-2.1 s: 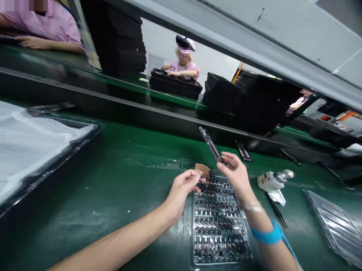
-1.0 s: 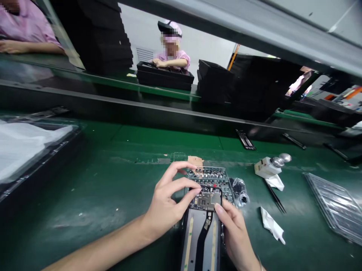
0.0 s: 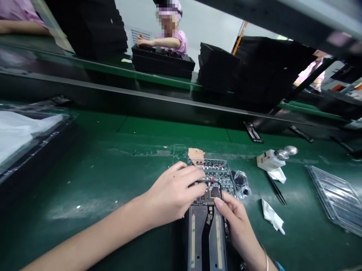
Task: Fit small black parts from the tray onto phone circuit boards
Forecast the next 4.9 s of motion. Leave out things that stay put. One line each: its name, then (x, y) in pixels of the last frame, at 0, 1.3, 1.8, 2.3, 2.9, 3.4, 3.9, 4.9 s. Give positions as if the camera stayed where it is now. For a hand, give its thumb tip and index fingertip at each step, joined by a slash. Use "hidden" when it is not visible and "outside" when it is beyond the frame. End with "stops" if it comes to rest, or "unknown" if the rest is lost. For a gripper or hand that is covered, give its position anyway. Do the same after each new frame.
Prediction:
black phone with exposed circuit board: (206, 228) (205, 242) (203, 237) (202, 206) (214, 207) (212, 218) (209, 222) (191, 131)
left hand: (199, 187)/(206, 191) (210, 204)/(210, 207) (210, 196)/(214, 196) (205, 218)/(220, 185) (217, 230)/(230, 189) (206, 202)/(240, 217) (204, 206)/(237, 226) (180, 133)/(183, 127)
right hand: (216, 201)/(209, 198) (212, 204)/(222, 213) (215, 200)/(220, 208) (223, 192)/(223, 194) (240, 191)/(232, 181) (227, 198)/(225, 202) (232, 192)/(235, 215) (235, 234)/(237, 230)

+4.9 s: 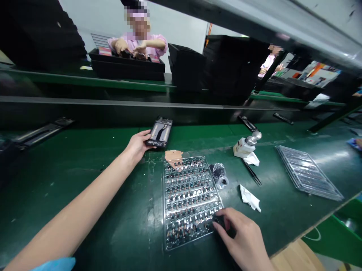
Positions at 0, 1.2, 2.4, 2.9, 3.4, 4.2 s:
small black part: (215, 219) (181, 196) (183, 210) (180, 209) (180, 208) (181, 203)
left hand: (152, 136)/(155, 130) (182, 197)/(181, 209) (181, 209)/(174, 223) (182, 206)/(175, 220) (182, 203)/(178, 218) (181, 199)/(181, 212)
right hand: (216, 223)/(218, 219) (187, 200)/(181, 195) (214, 207)/(217, 211) (224, 185)/(224, 183) (222, 187)/(223, 186) (192, 212)/(182, 202)

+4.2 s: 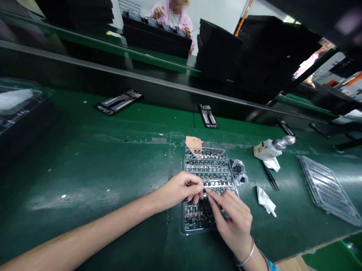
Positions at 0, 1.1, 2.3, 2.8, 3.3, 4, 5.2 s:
black phone with exposed circuit board: (119, 102) (119, 102) (130, 90) (200, 203) (230, 225) (217, 226) (207, 230)
small black part: (204, 191) (200, 174) hidden (194, 161) (207, 180) hidden hidden
left hand: (205, 188)/(204, 200) (200, 170)/(202, 180) (117, 103)/(124, 105) (195, 164)/(195, 170) (202, 180)/(209, 185) (200, 208)/(210, 203) (207, 202)/(204, 197)
right hand: (214, 203)/(207, 191) (218, 198)/(212, 187) (157, 98)/(154, 96) (236, 185)/(235, 167) (229, 187)/(219, 183) (215, 195)/(209, 194) (209, 195)/(211, 204)

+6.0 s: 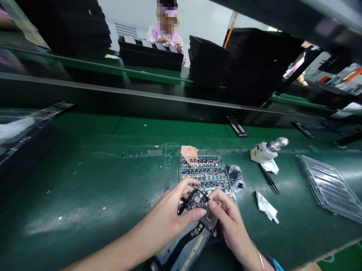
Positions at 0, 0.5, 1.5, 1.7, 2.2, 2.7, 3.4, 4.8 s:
black phone with exposed circuit board: (187, 233) (186, 224) (185, 181) (177, 148) (190, 121) stops
left hand: (204, 211)/(202, 189) (195, 215)/(223, 202) (189, 184)/(198, 181) (172, 148)/(170, 137) (178, 144)/(180, 134) (209, 202)/(200, 215) (207, 200)/(201, 213) (210, 197)/(206, 206)
right hand: (210, 200)/(210, 206) (222, 199)/(216, 194) (234, 184)/(233, 170) (219, 195)/(216, 198) (213, 210)/(211, 211) (210, 203)/(212, 208) (219, 211)/(219, 214) (222, 199)/(220, 199)

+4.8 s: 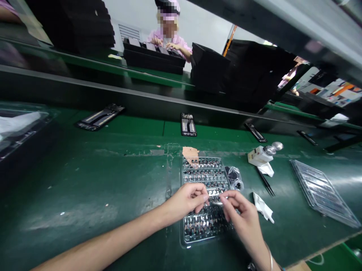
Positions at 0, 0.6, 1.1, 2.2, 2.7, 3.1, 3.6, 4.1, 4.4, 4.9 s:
black phone with exposed circuit board: (100, 117) (100, 117) (100, 117) (100, 117) (109, 110) (113, 106) (118, 102) (124, 90) (146, 111) (215, 209)
small black part: (208, 199) (209, 199) (209, 198) outside outside hidden outside (92, 82) (143, 132) (213, 202)
left hand: (212, 196)/(208, 204) (211, 195)/(207, 203) (212, 196)/(207, 205) outside/(1, 71) unknown
right hand: (223, 198)/(221, 199) (213, 202)/(212, 202) (219, 193)/(217, 196) (124, 131)/(128, 130) unknown

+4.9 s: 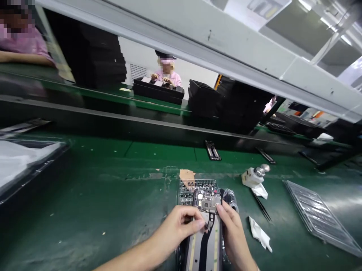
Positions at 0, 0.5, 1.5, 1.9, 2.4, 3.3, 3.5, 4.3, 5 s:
black phone with exposed circuit board: (205, 230) (199, 242) (202, 240) (200, 253) (195, 257) (182, 227) (184, 229) (203, 206) (177, 145)
small black part: (205, 225) (198, 208) hidden hidden hidden hidden hidden hidden hidden
left hand: (207, 217)/(207, 227) (193, 208)/(200, 211) (201, 215)/(201, 205) (202, 234)/(203, 224) (203, 229)/(197, 228) (189, 210)/(212, 222) (187, 211)/(213, 227) (189, 204)/(206, 227) (180, 153)/(174, 145)
right hand: (218, 204)/(212, 197) (209, 220)/(201, 211) (211, 216)/(205, 212) (207, 219)/(211, 231) (204, 225)/(209, 236) (220, 214)/(218, 214) (216, 216)/(216, 212) (231, 201)/(229, 197) (217, 216)/(211, 213)

